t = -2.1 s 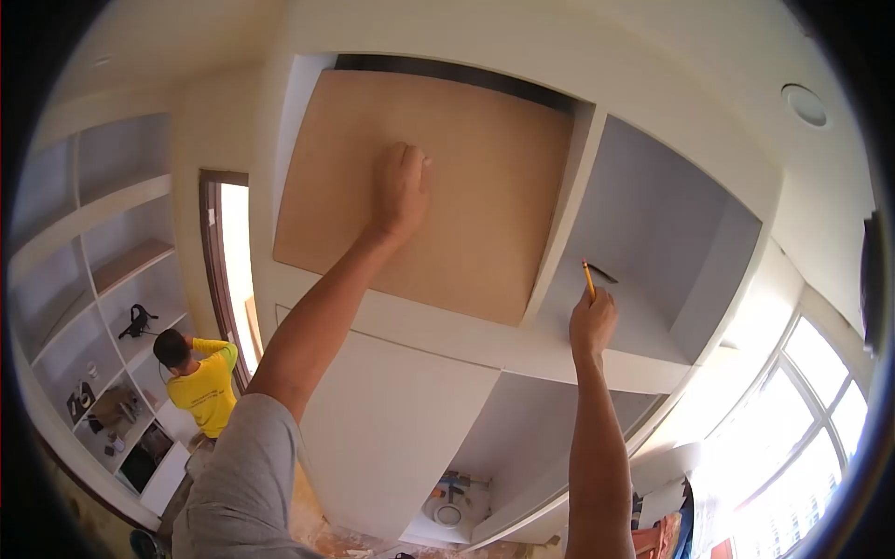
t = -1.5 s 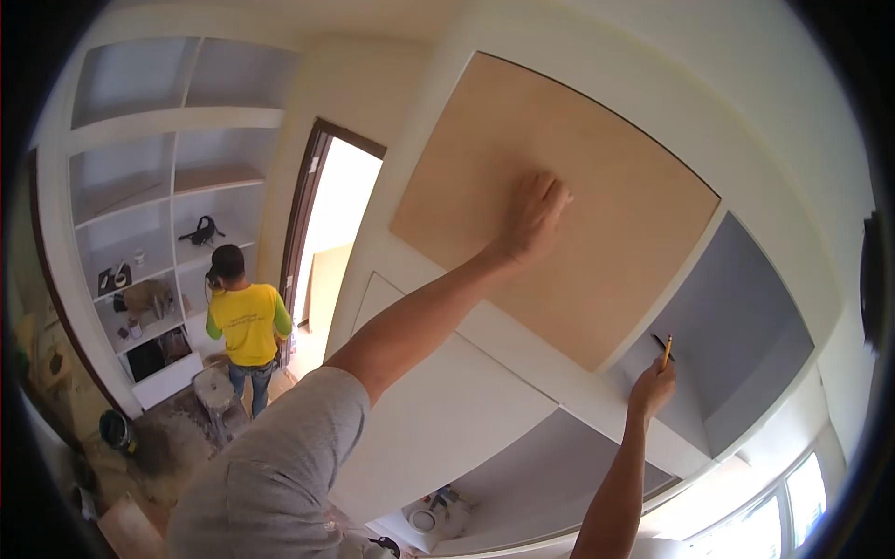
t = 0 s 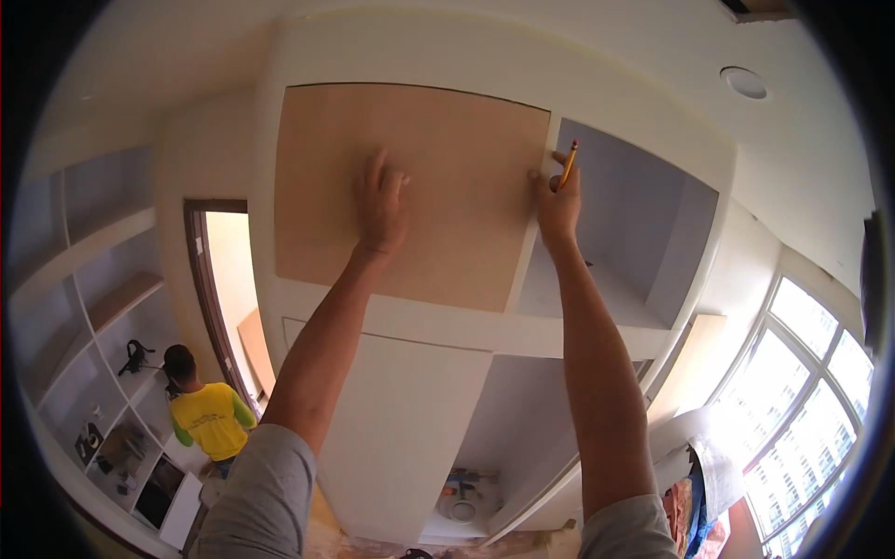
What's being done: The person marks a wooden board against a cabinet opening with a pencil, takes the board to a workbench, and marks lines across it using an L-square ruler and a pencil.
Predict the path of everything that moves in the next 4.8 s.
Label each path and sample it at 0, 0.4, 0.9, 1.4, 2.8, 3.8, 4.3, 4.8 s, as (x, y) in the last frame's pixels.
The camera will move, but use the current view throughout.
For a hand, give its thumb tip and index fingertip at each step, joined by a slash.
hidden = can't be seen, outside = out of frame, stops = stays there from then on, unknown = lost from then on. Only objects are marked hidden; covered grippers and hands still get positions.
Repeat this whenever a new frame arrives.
brown wooden board: (410, 193) (413, 202) (419, 212) (418, 214) (387, 191) (366, 202) (361, 199) (366, 188)
yellow pencil: (568, 166) (550, 226) (517, 287) (520, 285) (397, 173) (409, 182) stops
left hand: (405, 176)/(400, 173) (408, 175)/(403, 170) (413, 177)/(405, 176) (414, 179)/(406, 178) (404, 184)/(396, 170) (328, 285)/(275, 274) stops
right hand: (533, 172)/(553, 158) (518, 239)/(530, 224) (509, 300)/(524, 275) (511, 298)/(524, 283) (401, 174)/(399, 162) (404, 177)/(402, 169) (400, 177)/(398, 171) (407, 181)/(400, 170)

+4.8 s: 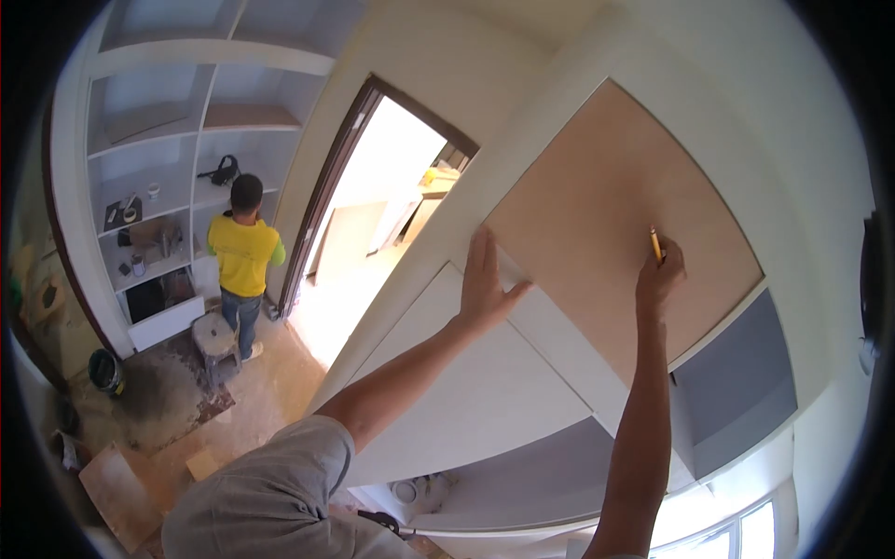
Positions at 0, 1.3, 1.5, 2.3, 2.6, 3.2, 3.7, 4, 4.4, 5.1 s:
brown wooden board: (628, 226) (654, 251) (654, 255) (640, 278) (643, 289) (637, 294) (640, 295) (637, 294) (642, 293) (659, 265)
yellow pencil: (656, 246) (665, 242) (666, 239) (682, 417) (645, 439) (618, 437) (617, 436) (617, 436) (617, 435) (657, 432)
left hand: (529, 278)/(491, 228) (658, 252)/(665, 247) (663, 250)/(665, 248) (671, 247)/(656, 241) (675, 253)/(658, 248) (674, 247)/(654, 244) (676, 252)/(658, 246) (675, 249)/(657, 243) (676, 252)/(659, 247) (669, 244)/(661, 243)
right hand: (658, 248)/(659, 235) (666, 253)/(665, 243) (667, 252)/(665, 242) (707, 426)/(693, 402) (646, 414)/(641, 409) (627, 402)/(634, 400) (625, 401)/(633, 398) (626, 400)/(634, 398) (626, 400)/(634, 397) (660, 395)/(660, 391)

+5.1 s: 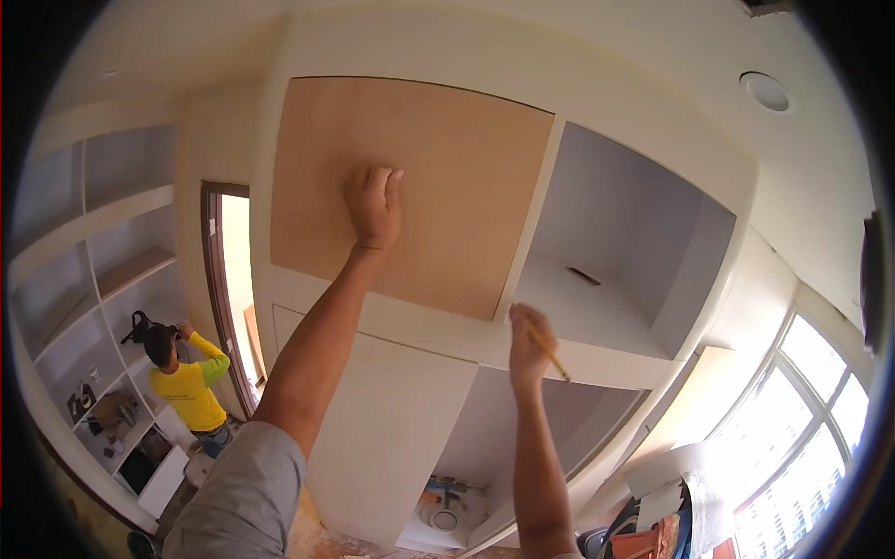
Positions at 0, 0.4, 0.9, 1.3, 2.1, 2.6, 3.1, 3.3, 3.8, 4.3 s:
yellow pencil: (544, 348) (599, 195) (580, 181) (587, 183) (588, 181) (589, 179) (591, 179) (589, 178) (589, 180) (611, 257)
right hand: (517, 309)/(518, 306) (572, 153)/(565, 146) (560, 144)/(556, 136) (564, 144)/(559, 136) (567, 145)/(559, 135) (565, 140)/(559, 135) (566, 141)/(560, 133) (563, 140)/(557, 133) (565, 143)/(559, 136) (592, 274)/(588, 286)

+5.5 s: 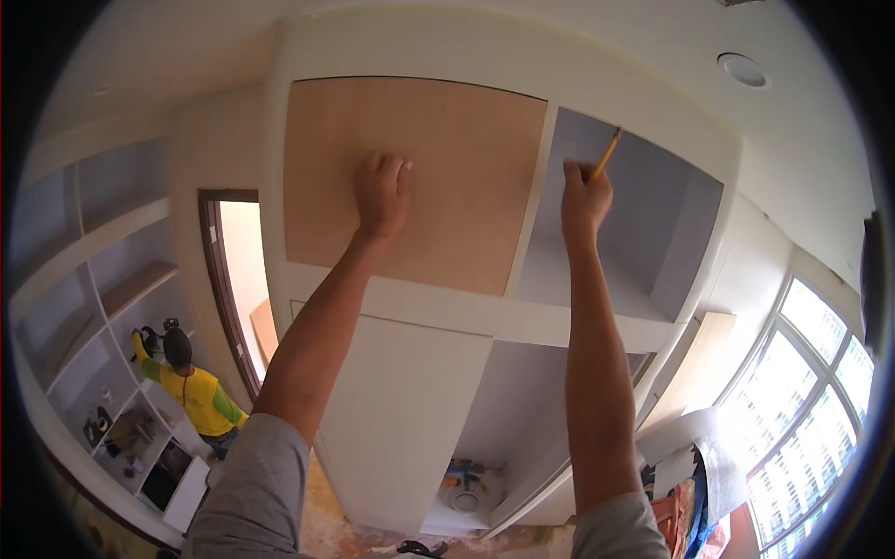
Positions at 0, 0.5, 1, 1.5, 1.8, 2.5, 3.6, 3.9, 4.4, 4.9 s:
yellow pencil: (604, 159) (559, 107) (551, 101) (564, 104) (566, 93) (564, 101) (554, 95) (543, 94) stops
small white spacer piece: (571, 150) (549, 112) (551, 110) (553, 108) (554, 106) (555, 113) (547, 110) hidden hidden hidden
right hand: (570, 159)/(571, 168) (550, 118)/(554, 122) (550, 118)/(554, 120) (551, 115)/(552, 121) (555, 115)/(554, 123) (552, 118)/(553, 123) stops

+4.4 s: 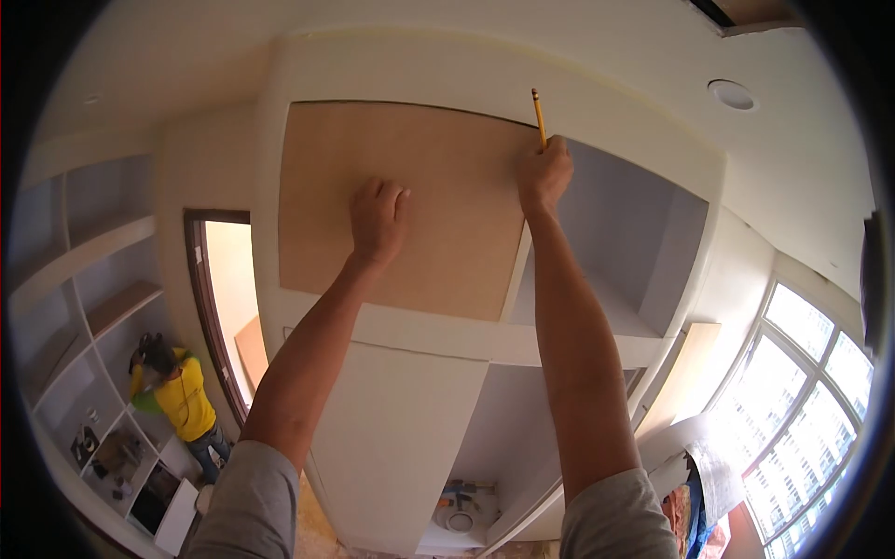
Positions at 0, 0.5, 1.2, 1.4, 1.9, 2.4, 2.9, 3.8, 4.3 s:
yellow pencil: (540, 122) (542, 124) (547, 126) (566, 134) (567, 147) (560, 161) (565, 167) (622, 201) (631, 205)
small white spacer piece: hidden hidden hidden (554, 139) (552, 148) (550, 153) (535, 143) stops
left hand: (405, 188)/(398, 192) (408, 186)/(399, 190) (405, 189)/(397, 191) (408, 190)/(400, 184) (432, 173)/(422, 154) (549, 156)/(551, 166) (531, 143)/(537, 154) (535, 149)/(535, 145) (536, 143)/(535, 144)
right hand: (538, 145)/(545, 147) (542, 145)/(546, 148) (541, 146)/(543, 152) (550, 147)/(552, 156) (550, 154)/(552, 165) (552, 168)/(552, 170) (552, 171)/(553, 159) (594, 214)/(588, 210) (603, 214)/(597, 210)

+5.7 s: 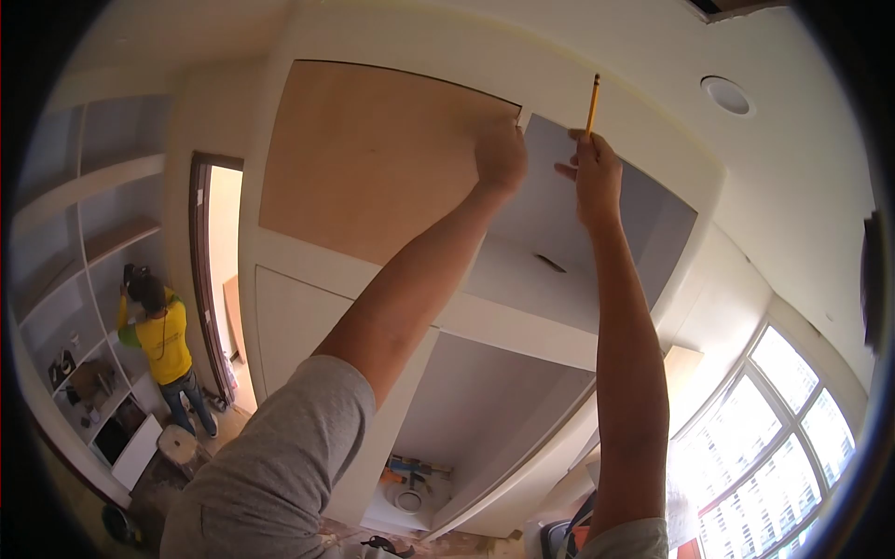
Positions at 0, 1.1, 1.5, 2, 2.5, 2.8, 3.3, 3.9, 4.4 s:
yellow pencil: (592, 110) (516, 91) (513, 93) (509, 97) (509, 102) (508, 102) (601, 140) (552, 185) (540, 180)
small white spacer piece: (522, 122) hidden hidden hidden hidden hidden (376, 134) stops
left hand: (518, 122)/(515, 133) (513, 123)/(512, 127) (513, 122)/(511, 127) (511, 122)/(513, 128) (517, 121)/(514, 132) (517, 121)/(514, 132) (369, 133)/(367, 135) (378, 138)/(379, 142) (376, 139)/(376, 144)
right hand: (583, 132)/(567, 137) (513, 100)/(515, 100) (514, 98)/(514, 102) (512, 106)/(514, 107) (512, 109)/(517, 110) (510, 104)/(518, 107) (582, 137)/(577, 146) (542, 179)/(534, 187) (534, 171)/(520, 180)

